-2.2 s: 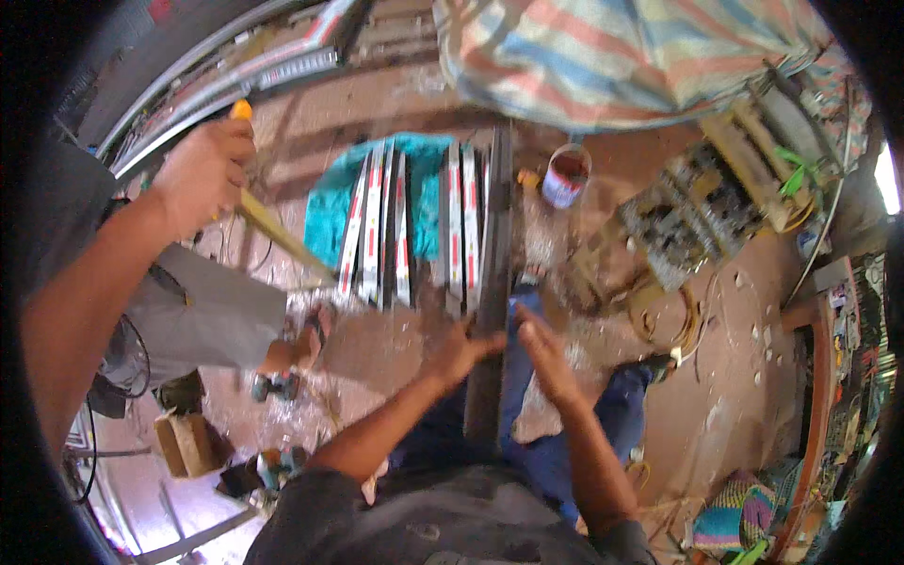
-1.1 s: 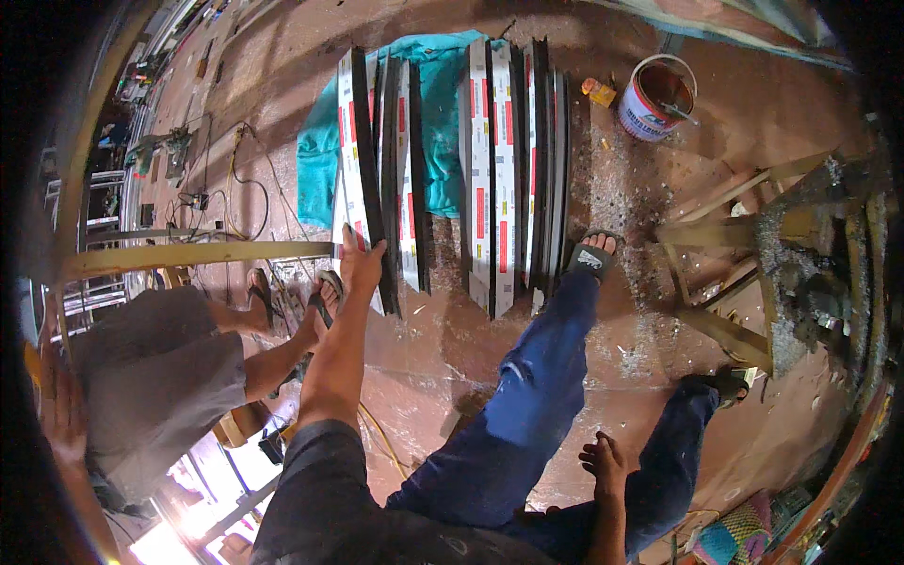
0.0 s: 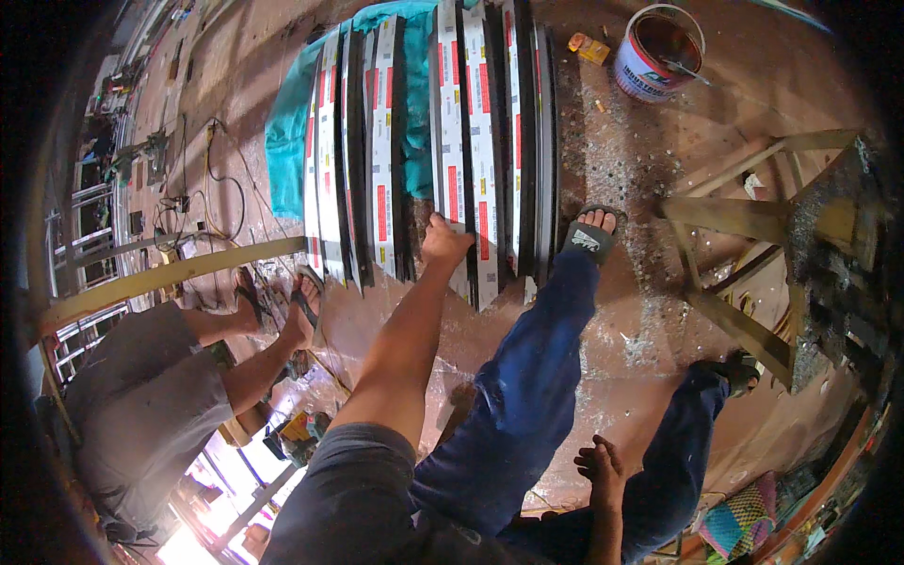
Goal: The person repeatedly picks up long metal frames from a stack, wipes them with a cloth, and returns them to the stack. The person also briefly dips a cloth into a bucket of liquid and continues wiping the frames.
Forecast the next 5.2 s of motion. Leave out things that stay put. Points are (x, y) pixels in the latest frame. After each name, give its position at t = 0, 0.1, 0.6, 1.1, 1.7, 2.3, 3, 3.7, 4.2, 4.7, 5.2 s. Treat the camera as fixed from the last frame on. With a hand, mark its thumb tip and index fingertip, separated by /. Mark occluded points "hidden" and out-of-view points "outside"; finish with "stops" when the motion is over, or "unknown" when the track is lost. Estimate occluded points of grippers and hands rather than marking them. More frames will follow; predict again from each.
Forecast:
long dark metal frame bar with white and red film: (451, 148) (450, 146) (257, 328) (563, 551) outside outside outside outside hidden hidden hidden
left hand: (468, 236)/(434, 218) (462, 235)/(430, 224) (269, 315)/(335, 316) outside/(590, 548) outside/(695, 555) unknown
right hand: (601, 447)/(595, 439) (602, 447)/(597, 438) (610, 440)/(607, 426) outside/(594, 554) outside outside outside outside outside stops

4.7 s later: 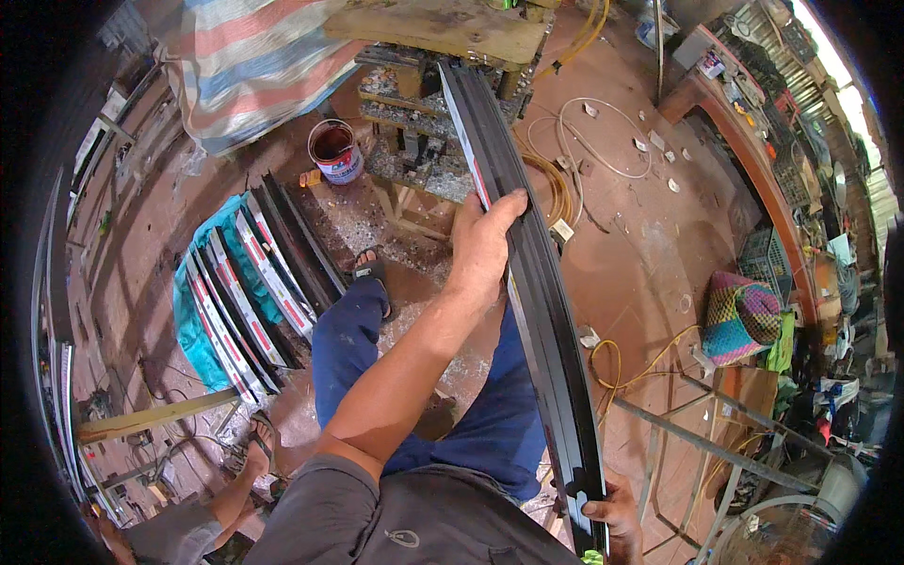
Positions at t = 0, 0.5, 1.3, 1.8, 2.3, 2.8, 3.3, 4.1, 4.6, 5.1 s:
long dark metal frame bar with white and red film: (538, 290) (537, 292) (545, 319) (553, 330) (565, 327) (806, 391) (565, 385) (532, 342) (538, 319) (542, 324)
left hand: (519, 191)/(521, 194) (518, 189)/(519, 192) (512, 179)/(515, 184) (400, 357)/(420, 357) (406, 361)/(418, 363) (475, 442)/(495, 443) (526, 361)/(551, 338) (516, 237)/(507, 225) (522, 198)/(501, 182) (514, 189)/(502, 177)
right hand: (584, 512)/(573, 461) (581, 510)/(573, 454) (585, 498)/(570, 452) (593, 442)/(564, 419) (600, 426)/(574, 416) (724, 435)/(728, 396) (571, 408)/(545, 376) (571, 511)/(576, 459) (571, 500)/(568, 451) (583, 503)/(573, 459)

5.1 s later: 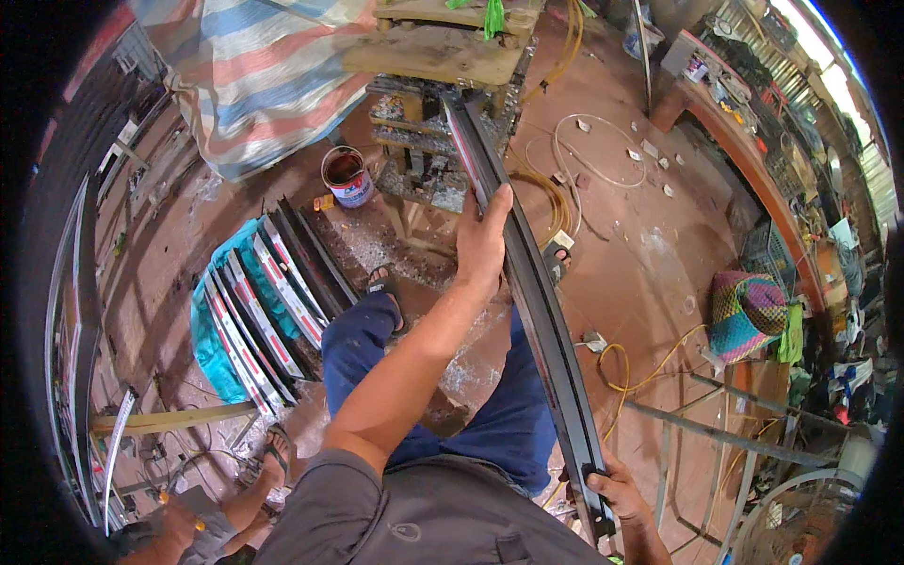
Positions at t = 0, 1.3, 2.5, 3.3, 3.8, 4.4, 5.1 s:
long dark metal frame bar with white and red film: (537, 304) (527, 269) (524, 296) (512, 306) (523, 345) (297, 352) (241, 326)
left hand: (503, 188)/(495, 182) (482, 151)/(484, 156) (484, 149)/(489, 152) (459, 356)/(460, 369) (468, 368)/(466, 384) (335, 345)/(352, 347) (273, 362)/(255, 372)
right hand: (591, 478)/(580, 441) (587, 445)/(577, 406) (592, 436)/(579, 403) (577, 410)/(572, 391) (583, 408)/(580, 388) (388, 368)/(383, 353) (462, 364)/(467, 365)

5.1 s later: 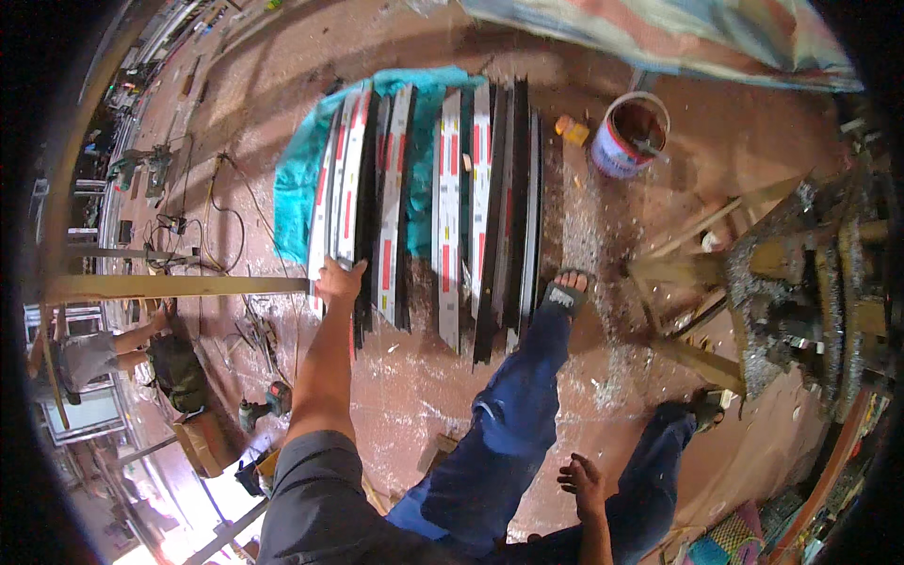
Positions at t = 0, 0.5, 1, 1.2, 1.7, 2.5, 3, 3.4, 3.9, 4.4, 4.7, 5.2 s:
long dark metal frame bar with white and red film: (355, 205) (379, 226) stops
long dark metal frame bar with white and red film: (449, 212) (448, 207) (412, 236) (357, 309) (552, 494) outside outside outside outside outside outside outside
left hand: (366, 265)/(334, 258) (459, 305)/(439, 266) (400, 297)/(407, 269) (316, 323)/(367, 321) (532, 564)/(543, 493) outside/(766, 512) outside/(801, 494) (803, 534)/(829, 458) (801, 529)/(824, 452) (802, 531)/(826, 457) (802, 526)/(826, 453) (807, 518)/(828, 443)
right hand: (573, 464)/(572, 457) (572, 468)/(568, 463) (578, 462)/(573, 455) (581, 459)/(577, 451) outside/(569, 522) outside outside outside outside outside outside outside

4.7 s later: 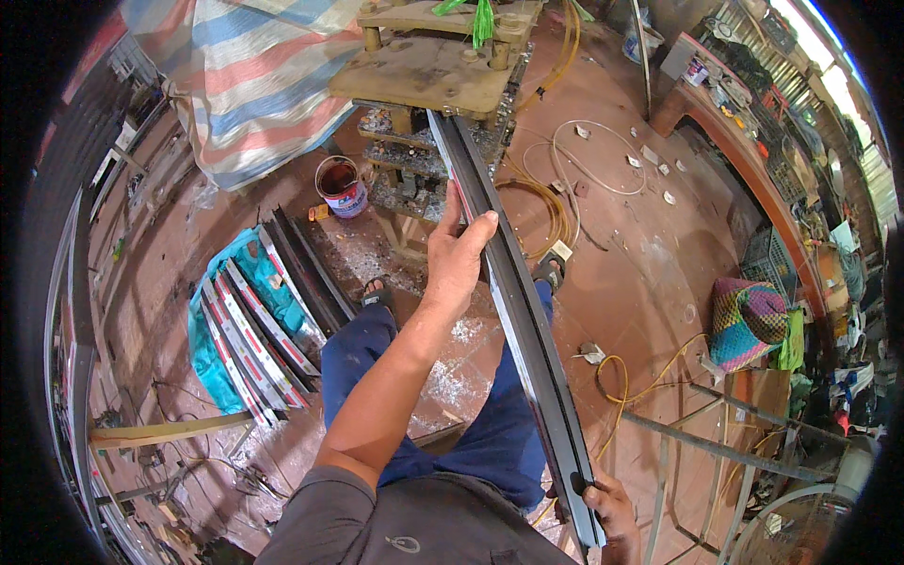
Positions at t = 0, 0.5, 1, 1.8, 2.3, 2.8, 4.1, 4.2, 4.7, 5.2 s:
long dark metal frame bar with white and red film: (520, 314) (525, 336) (524, 355) (643, 430) (505, 377) (523, 341) (529, 340) (528, 341) (519, 312) (517, 303)
left hand: (489, 216)/(455, 185) (490, 210)/(455, 180) (417, 365)/(438, 367) (468, 407)/(462, 370) (556, 440)/(557, 402) (545, 410)/(544, 372) (517, 272)/(510, 254) (517, 274)/(510, 255) (511, 260)/(504, 238) (511, 260)/(504, 244)
right hand: (587, 493)/(573, 454) (589, 488)/(564, 458) (567, 467)/(558, 403) (667, 427)/(637, 411) (531, 426)/(486, 401) (556, 521)/(569, 460) (587, 480)/(569, 436) (586, 482)/(569, 438) (578, 475)/(560, 440) (574, 477)/(562, 439)

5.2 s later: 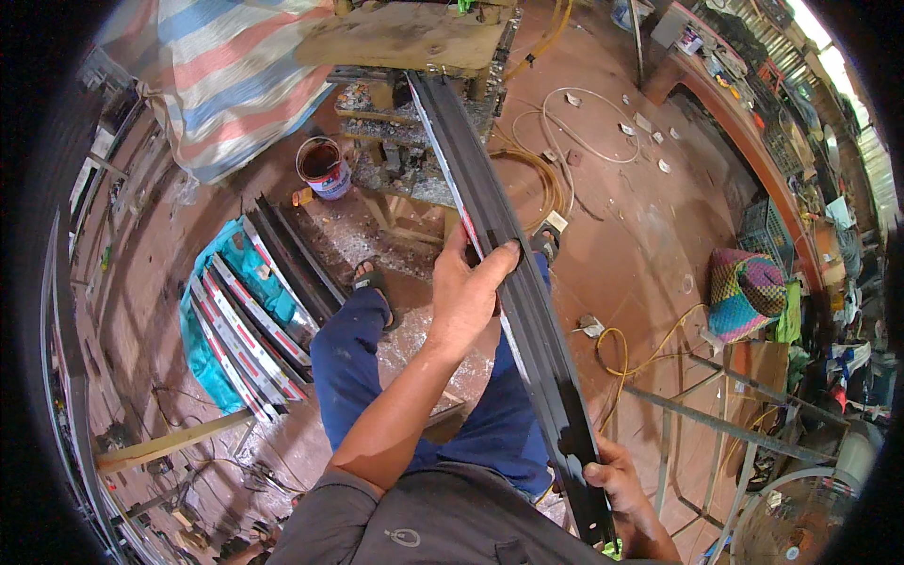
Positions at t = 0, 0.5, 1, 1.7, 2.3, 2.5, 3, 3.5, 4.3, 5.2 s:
long dark metal frame bar with white and red film: (520, 294) (521, 305) (527, 325) (537, 343) (455, 390) (368, 370) (230, 347) (246, 334) stops
long dark metal frame bar with white and red film: (282, 273) (282, 273) (282, 273) (282, 273) (282, 273) (282, 273) (282, 273) (282, 273) (269, 368) (338, 323)
left hand: (510, 245)/(501, 226) (506, 245)/(497, 226) (492, 259)/(496, 248) (438, 376)/(444, 373) (494, 437)/(509, 412) (415, 399)/(433, 390) (259, 365)/(252, 372) (328, 331)/(309, 331) (263, 382)/(279, 377) (377, 390)/(375, 370)
right hand: (584, 471)/(568, 428) (575, 472)/(566, 418) (584, 462)/(565, 415) (604, 438)/(580, 412) (553, 476)/(542, 438) (439, 401)/(433, 373) (460, 354)/(462, 341) (446, 360)/(452, 351) (455, 343)/(457, 334) (391, 413)/(389, 343)

